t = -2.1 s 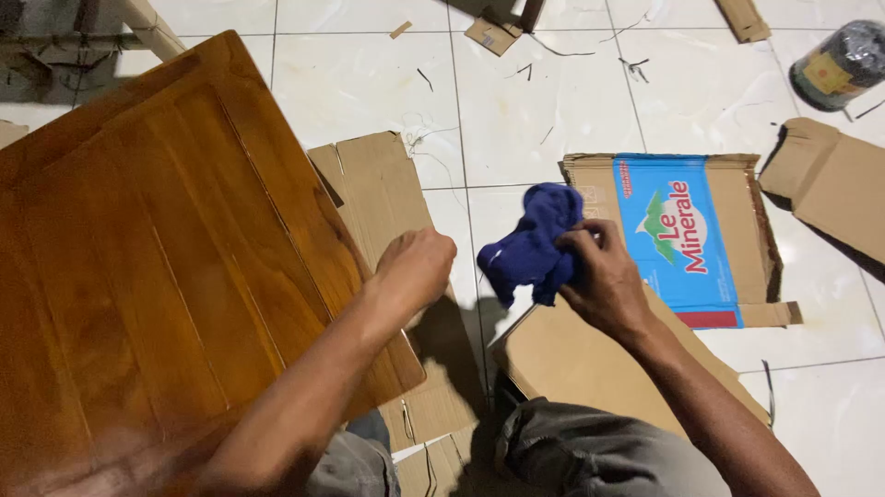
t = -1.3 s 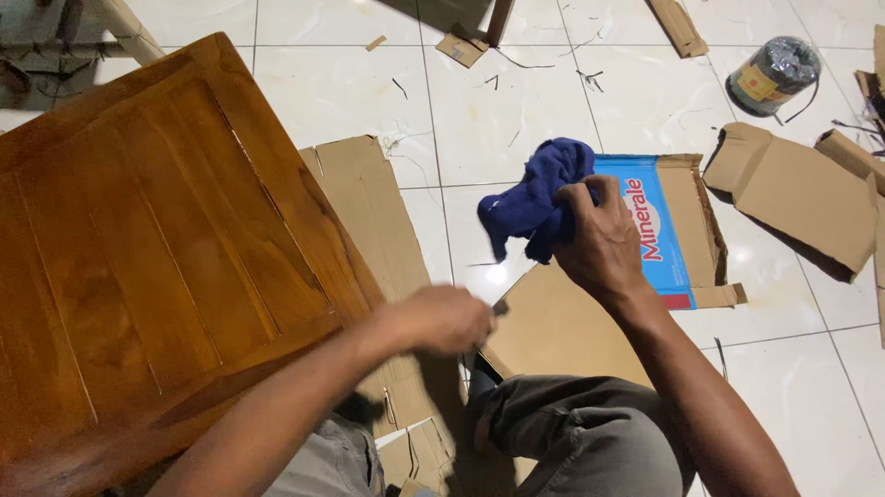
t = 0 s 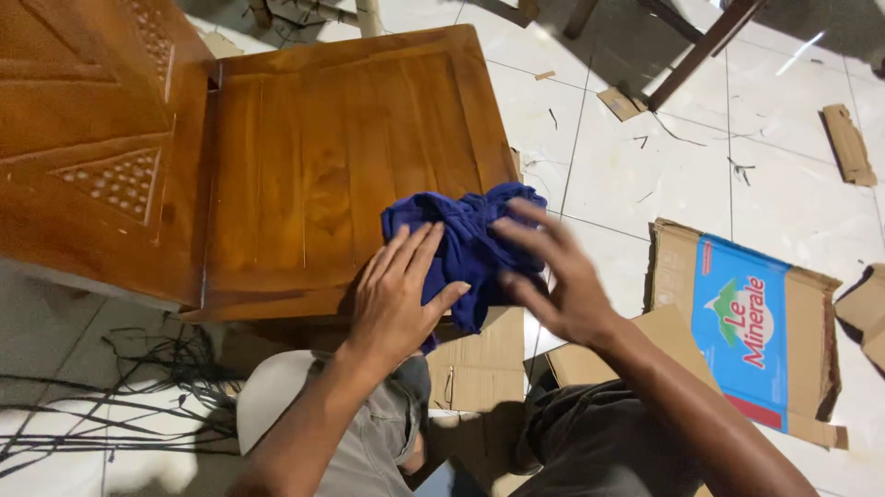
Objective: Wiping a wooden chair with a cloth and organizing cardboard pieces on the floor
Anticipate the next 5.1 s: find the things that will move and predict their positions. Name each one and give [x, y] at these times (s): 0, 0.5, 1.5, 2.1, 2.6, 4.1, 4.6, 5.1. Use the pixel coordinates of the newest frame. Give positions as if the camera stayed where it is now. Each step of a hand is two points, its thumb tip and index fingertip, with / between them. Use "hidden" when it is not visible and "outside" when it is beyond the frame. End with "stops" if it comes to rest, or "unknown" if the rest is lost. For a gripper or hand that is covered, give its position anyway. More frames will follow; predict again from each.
blue cloth: [463, 248] [476, 240] [438, 250] [457, 196] [464, 221] [453, 205] [394, 210] [305, 218]
left hand: [467, 284]/[441, 222] [485, 297]/[454, 192] [405, 300]/[426, 260] [388, 268]/[363, 219] [388, 272]/[366, 226] [363, 291]/[360, 243] [327, 283]/[330, 270] [305, 244]/[294, 269]
right hand: [502, 273]/[495, 222] [456, 294]/[467, 199] [435, 325]/[411, 234] [442, 222]/[436, 178] [464, 251]/[449, 205] [435, 222]/[444, 185] [387, 233]/[381, 197] [308, 265]/[284, 216]

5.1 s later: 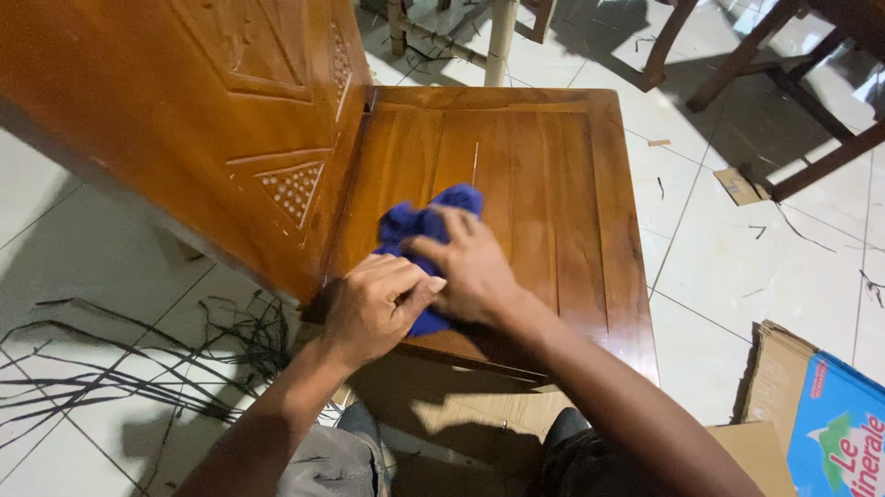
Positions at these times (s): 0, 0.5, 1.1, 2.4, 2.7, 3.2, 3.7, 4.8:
blue cloth: [426, 248] [522, 278] [542, 281] [534, 273] [524, 271] [507, 278] [506, 284] [548, 254]
left hand: [441, 282]/[423, 301] [467, 318]/[471, 276] [478, 357]/[485, 296] [471, 369]/[480, 305] [470, 354]/[477, 305] [465, 343]/[470, 307] [462, 340]/[468, 310] [481, 354]/[484, 301]
right hand: [418, 292]/[409, 243] [514, 307]/[514, 269] [533, 307]/[537, 268] [515, 300]/[526, 264] [515, 292]/[524, 258] [494, 310]/[501, 271] [488, 318]/[498, 278] [528, 269]/[549, 232]

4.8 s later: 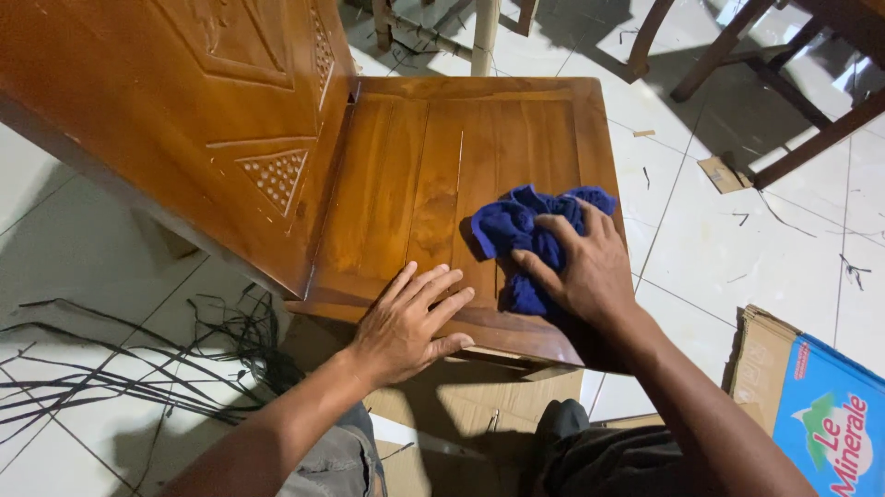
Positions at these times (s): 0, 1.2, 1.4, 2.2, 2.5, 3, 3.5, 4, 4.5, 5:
blue cloth: [536, 243] [521, 254] [544, 239] [529, 260] [536, 258] [541, 266] [534, 267] [543, 266] [538, 264] [534, 268]
left hand: [471, 342]/[474, 290] [503, 327]/[501, 292] [502, 318]/[497, 287] [466, 297]/[459, 273] [463, 297]/[461, 277] [478, 309]/[475, 293] [478, 315]/[475, 300] [475, 315]/[477, 302] [478, 317]/[477, 303] [468, 314]/[470, 296]
right hand: [517, 258]/[538, 221] [511, 278]/[523, 239] [535, 256]/[548, 221] [516, 278]/[531, 239] [522, 275]/[538, 235] [531, 284]/[546, 246] [526, 284]/[539, 246] [533, 283]/[547, 242] [532, 284]/[542, 244] [527, 286]/[540, 245]

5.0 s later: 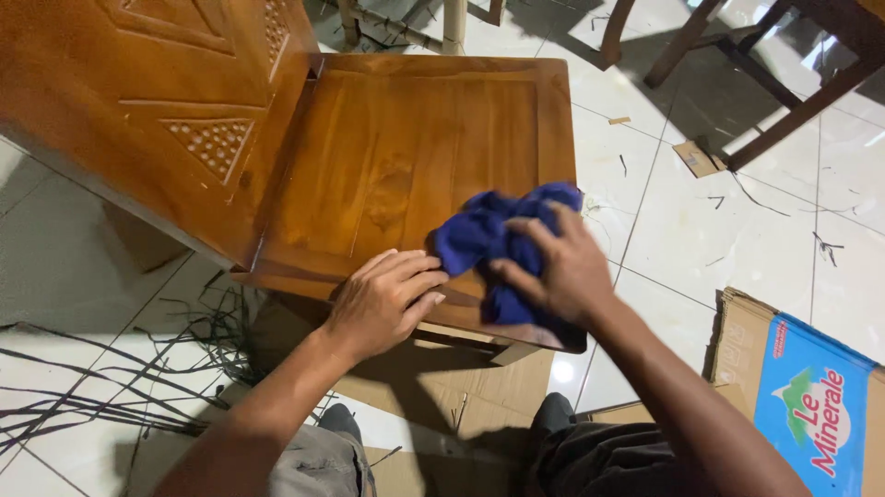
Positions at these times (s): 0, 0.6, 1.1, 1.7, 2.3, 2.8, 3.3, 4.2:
blue cloth: [505, 248] [374, 202] [344, 208] [305, 220] [426, 267] [529, 272] [532, 273] [525, 236]
left hand: [440, 295]/[443, 278] [346, 297]/[348, 273] [283, 300]/[278, 280] [259, 263]/[254, 243] [409, 259]/[400, 211] [495, 263]/[488, 220] [495, 266]/[485, 231] [492, 243]/[483, 233]
right hand: [499, 266]/[510, 226] [365, 227]/[372, 190] [330, 226]/[339, 192] [275, 262]/[276, 222] [401, 300]/[410, 258] [502, 294]/[520, 258] [504, 292]/[522, 251] [511, 254]/[519, 216]

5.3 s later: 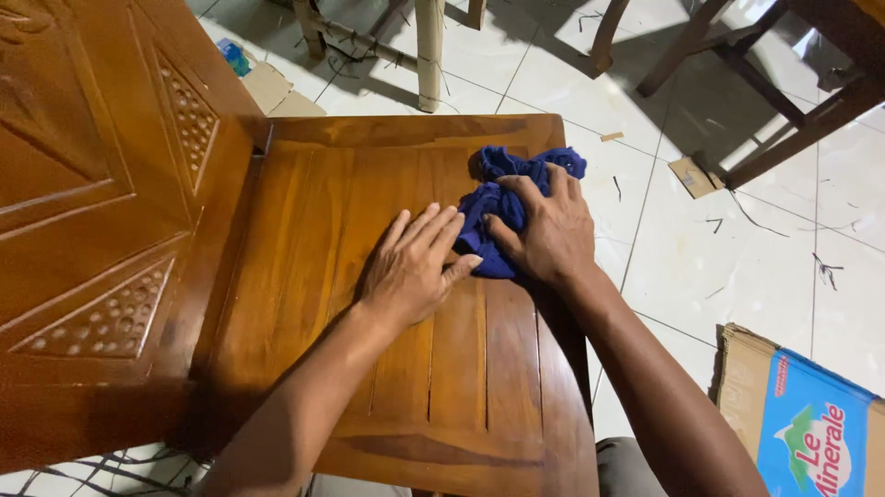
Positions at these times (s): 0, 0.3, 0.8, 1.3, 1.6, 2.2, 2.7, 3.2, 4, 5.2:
blue cloth: [512, 204] [506, 170] [490, 137] [472, 214] [499, 159] [390, 155] [394, 160] [310, 138] [286, 177] [380, 305]
left hand: [477, 260]/[461, 216] [464, 263]/[453, 218] [420, 226]/[398, 185] [414, 226]/[390, 183] [415, 231]/[394, 189] [372, 215]/[333, 171] [361, 218]/[327, 179] [310, 213]/[279, 183] [291, 275]/[269, 257] [356, 359]/[339, 308]
right hand: [487, 223]/[505, 183] [493, 185]/[510, 148] [471, 151]/[490, 117] [457, 248]/[463, 205] [483, 179]/[500, 140] [374, 179]/[385, 140] [382, 181]/[393, 142] [289, 153]/[302, 119] [260, 210]/[258, 174] [375, 348]/[370, 304]

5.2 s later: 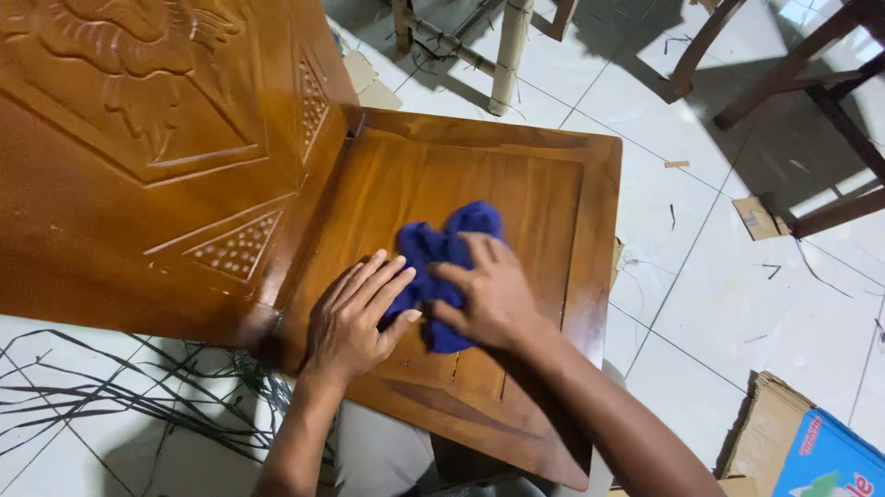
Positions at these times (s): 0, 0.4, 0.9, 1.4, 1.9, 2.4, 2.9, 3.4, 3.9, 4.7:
blue cloth: [442, 273] [540, 284] [548, 257] [529, 282] [530, 250] [501, 263] [342, 321] [263, 299] [254, 281] [292, 244]
left hand: [421, 310]/[413, 266] [465, 356]/[454, 289] [482, 352]/[468, 292] [485, 344]/[468, 297] [481, 347]/[470, 294] [456, 353]/[453, 318] [230, 364]/[184, 358] [224, 326]/[235, 285] [228, 339]/[252, 303] [253, 301]/[226, 302]
right hand: [433, 308]/[434, 271] [529, 312]/[533, 275] [540, 278]/[542, 240] [523, 313]/[523, 278] [516, 276]/[521, 238] [482, 289]/[495, 249] [329, 347]/[332, 313] [248, 310]/[267, 253] [234, 299]/[261, 240] [283, 256]/[299, 204]

